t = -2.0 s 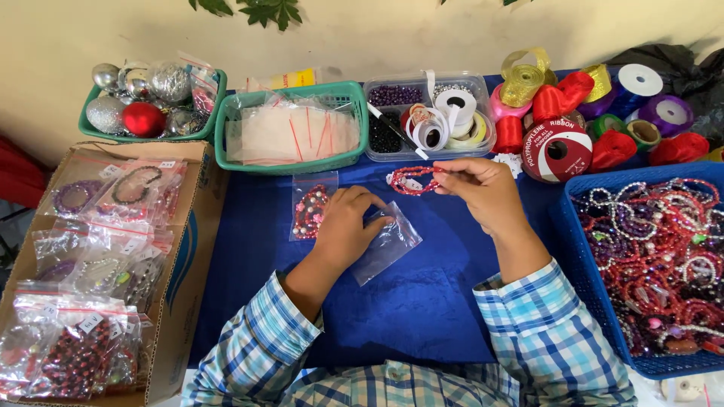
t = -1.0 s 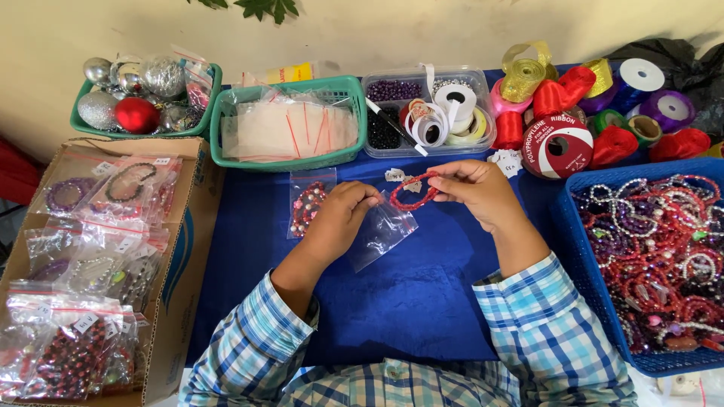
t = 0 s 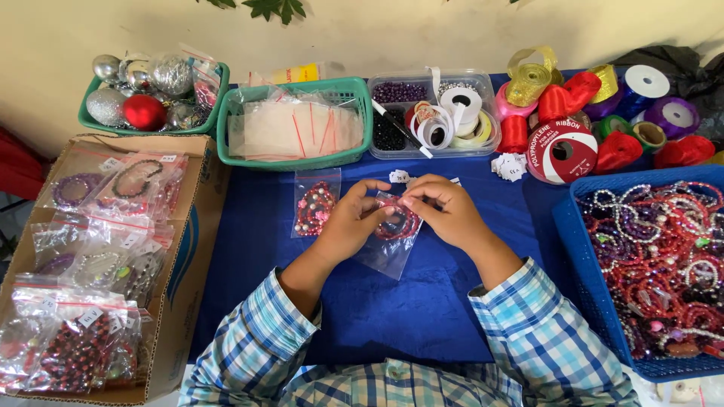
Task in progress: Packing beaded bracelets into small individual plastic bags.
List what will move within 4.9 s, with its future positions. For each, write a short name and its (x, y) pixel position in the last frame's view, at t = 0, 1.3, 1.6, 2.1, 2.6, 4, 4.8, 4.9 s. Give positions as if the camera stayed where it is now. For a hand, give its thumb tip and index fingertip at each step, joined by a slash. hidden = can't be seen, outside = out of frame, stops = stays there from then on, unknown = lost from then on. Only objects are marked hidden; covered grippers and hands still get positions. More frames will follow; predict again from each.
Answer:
red beaded bracelet: (395, 219) (394, 238) (392, 238) (393, 238) (394, 241) (396, 236) (317, 237) (316, 236)
small clear zip bag: (390, 239) (394, 235) (393, 235) (393, 235) (395, 236) (395, 228) (314, 234) (313, 232)
left hand: (391, 211)/(389, 188) (385, 205)/(390, 200) (387, 204)/(391, 198) (386, 205)/(391, 200) (389, 206)/(392, 201) (397, 214)/(390, 186) (319, 206)/(303, 181) (318, 204)/(296, 180)
right hand: (408, 202)/(404, 202) (403, 202)/(405, 197) (404, 204)/(405, 197) (402, 204)/(406, 199) (402, 203)/(414, 190) (408, 197)/(420, 183) stops

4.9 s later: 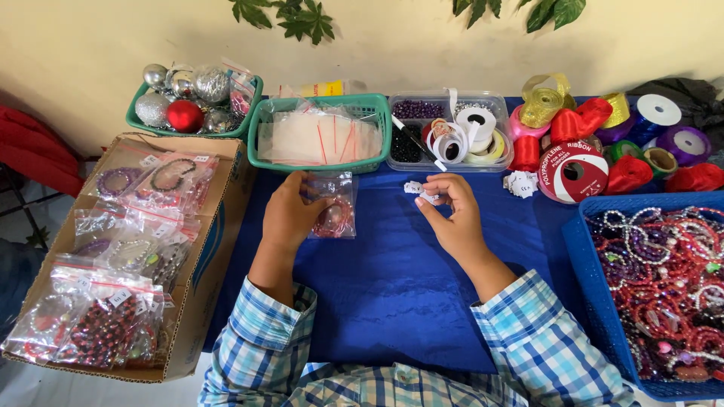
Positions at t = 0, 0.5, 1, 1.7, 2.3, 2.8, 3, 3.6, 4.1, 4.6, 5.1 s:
small clear zip bag: hidden hidden hidden hidden (289, 104) (329, 102) (389, 185) (402, 200) (414, 216) (409, 210) (407, 209)
left hand: (331, 203)/(312, 179) (342, 215)/(327, 193) (311, 138)/(305, 120) (308, 144)/(305, 109) (288, 106)/(284, 110) (329, 92)/(318, 92) (386, 154)/(386, 150) (386, 194)/(383, 176) (425, 246)/(410, 198) (413, 231)/(405, 181) (422, 232)/(405, 182)
right hand: (419, 200)/(425, 187) (419, 198)/(426, 188) (417, 197)/(423, 189) (418, 197)/(423, 190) (417, 195)/(422, 189) (416, 195)/(421, 186) (426, 185)/(420, 172) (429, 194)/(425, 193) (417, 213)/(427, 213) (422, 202)/(418, 204) (417, 208)/(411, 201)

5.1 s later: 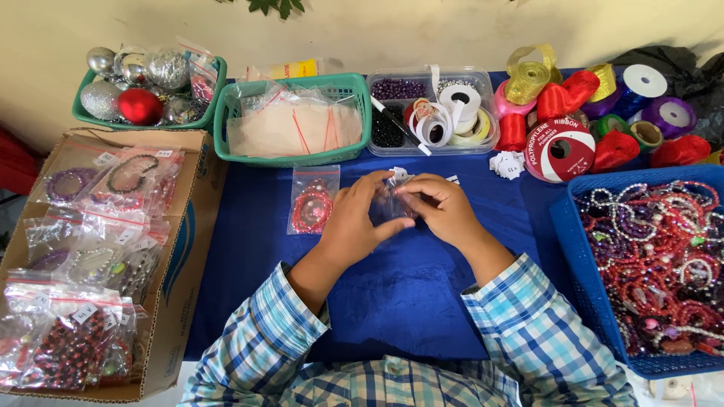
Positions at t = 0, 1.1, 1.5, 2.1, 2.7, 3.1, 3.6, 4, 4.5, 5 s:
purple beaded bracelet: hidden hidden hidden hidden hidden hidden hidden (624, 214) (510, 181) (390, 190)
left hand: (410, 225)/(391, 173) (374, 193)/(384, 180) (382, 195)/(377, 170) (402, 222)/(384, 177) (402, 219)/(382, 175) (399, 218)/(383, 175) (398, 219)/(384, 175) (399, 220)/(383, 174) (401, 221)/(379, 175) (397, 219)/(373, 176)
right hand: (404, 199)/(398, 192) (415, 192)/(411, 191) (427, 178)/(422, 179) (388, 205)/(385, 195) (536, 170)/(545, 159) (610, 232)/(607, 226) (592, 251)/(596, 236) (633, 209)/(622, 206) (521, 167)/(511, 160) (386, 180)/(386, 171)

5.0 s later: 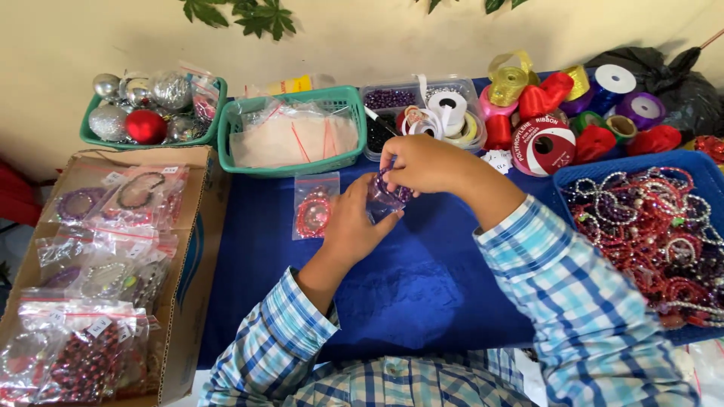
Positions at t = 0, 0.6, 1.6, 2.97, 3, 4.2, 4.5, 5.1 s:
small clear zip bag: (385, 200) (385, 200) (394, 217) (392, 225) (392, 225) (315, 208) (319, 200) (313, 205)
purple beaded bracelet: (391, 188) (386, 197) (394, 227) (391, 233) (391, 233) (316, 217) stops
left hand: (400, 215)/(375, 176) (400, 214)/(380, 176) (381, 196)/(384, 196) (385, 200)/(389, 197) (385, 200)/(389, 197) (307, 202)/(275, 174) (341, 215)/(320, 178) (315, 157)/(308, 144)
right hand: (388, 179)/(387, 171) (395, 191)/(401, 186) (407, 189)/(408, 177) (397, 197)/(403, 180) (397, 197)/(404, 181) (416, 176)/(418, 167) stops

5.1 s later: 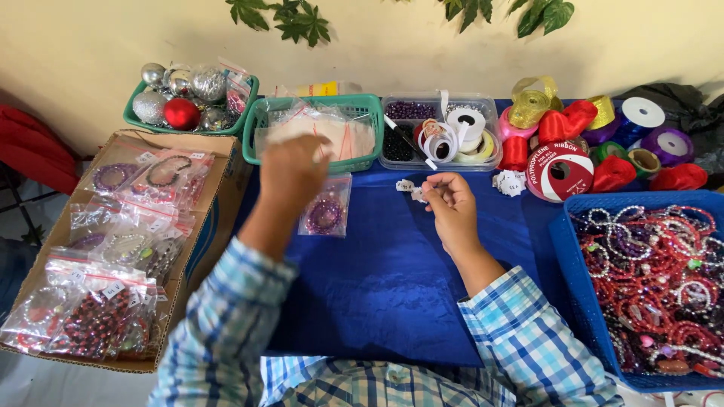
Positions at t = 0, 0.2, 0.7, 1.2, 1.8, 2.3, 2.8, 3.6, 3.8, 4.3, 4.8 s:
small clear zip bag: hidden hidden (325, 123) (403, 187) (390, 193) (394, 205) (389, 204) (401, 210) (403, 218) (398, 216) (392, 227)
left hand: (331, 158)/(326, 145) (313, 138)/(306, 126) (315, 123)/(313, 116) (396, 199)/(389, 191) (397, 208)/(385, 205) (398, 210)/(389, 184) (396, 216)/(395, 182) (395, 206)/(390, 179) (397, 208)/(388, 203) (391, 201)/(388, 197) (392, 202)/(391, 199)
right hand: (424, 187)/(428, 180) (422, 188)/(426, 181) (422, 188)/(426, 183) (394, 221)/(402, 206) (395, 223)/(403, 214) (406, 211)/(406, 206) (401, 213)/(406, 212) (417, 205)/(420, 208) (418, 208)/(417, 208) (408, 210)/(416, 198) (407, 208)/(410, 201)

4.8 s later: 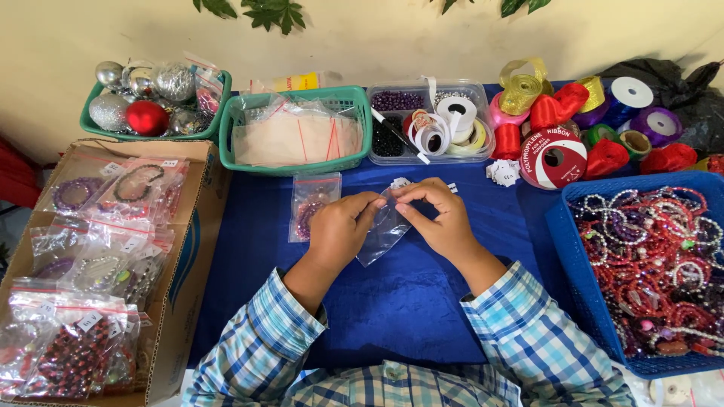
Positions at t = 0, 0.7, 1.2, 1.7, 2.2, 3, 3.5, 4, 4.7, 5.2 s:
silver beaded bracelet: hidden hidden hidden hidden (586, 204) (396, 172) (388, 195) (382, 206) (381, 215) (386, 243)
left hand: (382, 203)/(381, 199) (376, 197)/(375, 197) (377, 200)/(375, 199) (379, 202)/(376, 198) (378, 203)/(376, 199) (374, 197)/(379, 190) (374, 199)/(376, 190) (376, 200)/(378, 193) (359, 189)/(359, 190) (373, 199)/(377, 199)
right hand: (398, 207)/(401, 200) (388, 180)/(390, 156) (562, 192)/(564, 176) (588, 233)/(587, 222) (608, 199)/(599, 193) (406, 158)/(400, 152) (397, 189)/(400, 182) (398, 204)/(392, 198) stops

